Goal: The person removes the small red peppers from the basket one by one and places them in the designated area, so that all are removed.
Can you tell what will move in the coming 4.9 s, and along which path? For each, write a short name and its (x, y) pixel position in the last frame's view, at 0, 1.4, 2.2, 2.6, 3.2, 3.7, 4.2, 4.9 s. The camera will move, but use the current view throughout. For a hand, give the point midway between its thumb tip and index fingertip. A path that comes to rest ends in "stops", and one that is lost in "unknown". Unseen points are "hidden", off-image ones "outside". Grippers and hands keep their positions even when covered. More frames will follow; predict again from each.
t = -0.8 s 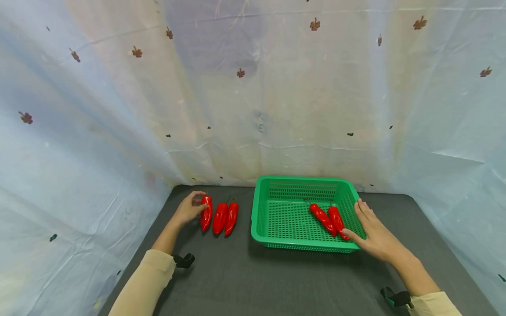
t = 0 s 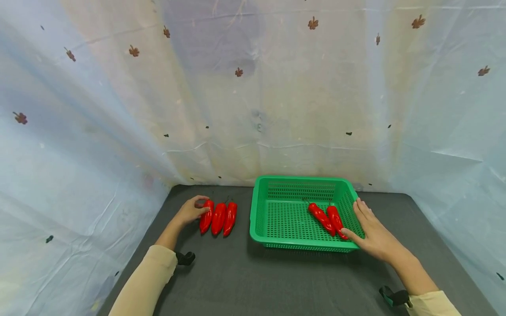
left hand: (205, 205) (205, 201) (235, 187) (251, 184) (281, 187) (301, 195) (310, 200) (315, 205)

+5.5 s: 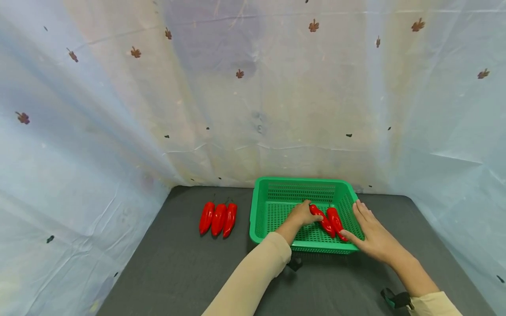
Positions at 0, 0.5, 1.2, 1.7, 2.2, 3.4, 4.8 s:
small red pepper: (323, 220) (323, 220) (326, 225) (326, 228) (328, 226) (305, 206) (239, 194)
left hand: (314, 210) (315, 214) (317, 218) (319, 222) (322, 218) (297, 193) (229, 182)

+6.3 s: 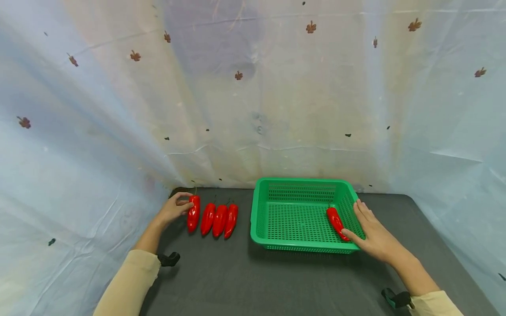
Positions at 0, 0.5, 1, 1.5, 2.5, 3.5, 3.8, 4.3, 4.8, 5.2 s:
left hand: (189, 200) (190, 204) (191, 206) (192, 206) (192, 199) (257, 186) (277, 188) (301, 197) (314, 201) (321, 204)

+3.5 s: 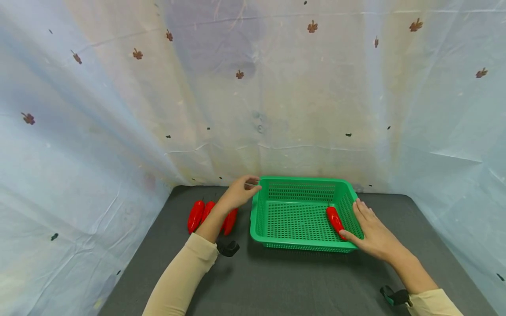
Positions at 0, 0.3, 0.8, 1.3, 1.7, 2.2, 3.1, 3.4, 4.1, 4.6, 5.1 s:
left hand: (257, 184) (277, 187) (300, 196) (314, 200) (321, 203) (325, 207) (331, 213) (330, 213) (333, 219) stops

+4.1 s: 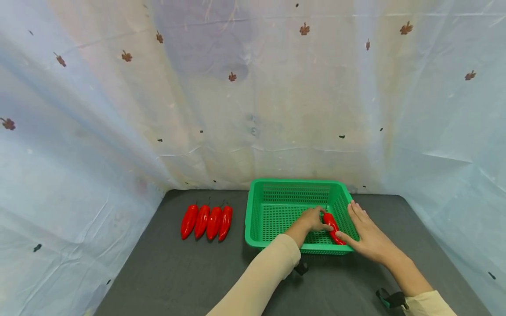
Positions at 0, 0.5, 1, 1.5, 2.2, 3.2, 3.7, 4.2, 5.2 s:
small red pepper: (333, 228) (333, 230) (334, 228) (332, 221) (312, 204) (265, 197) (237, 199) (205, 199) (178, 211)
left hand: (327, 221) (327, 224) (328, 221) (326, 210) (306, 192) (258, 183) (230, 186) (199, 187) (173, 199)

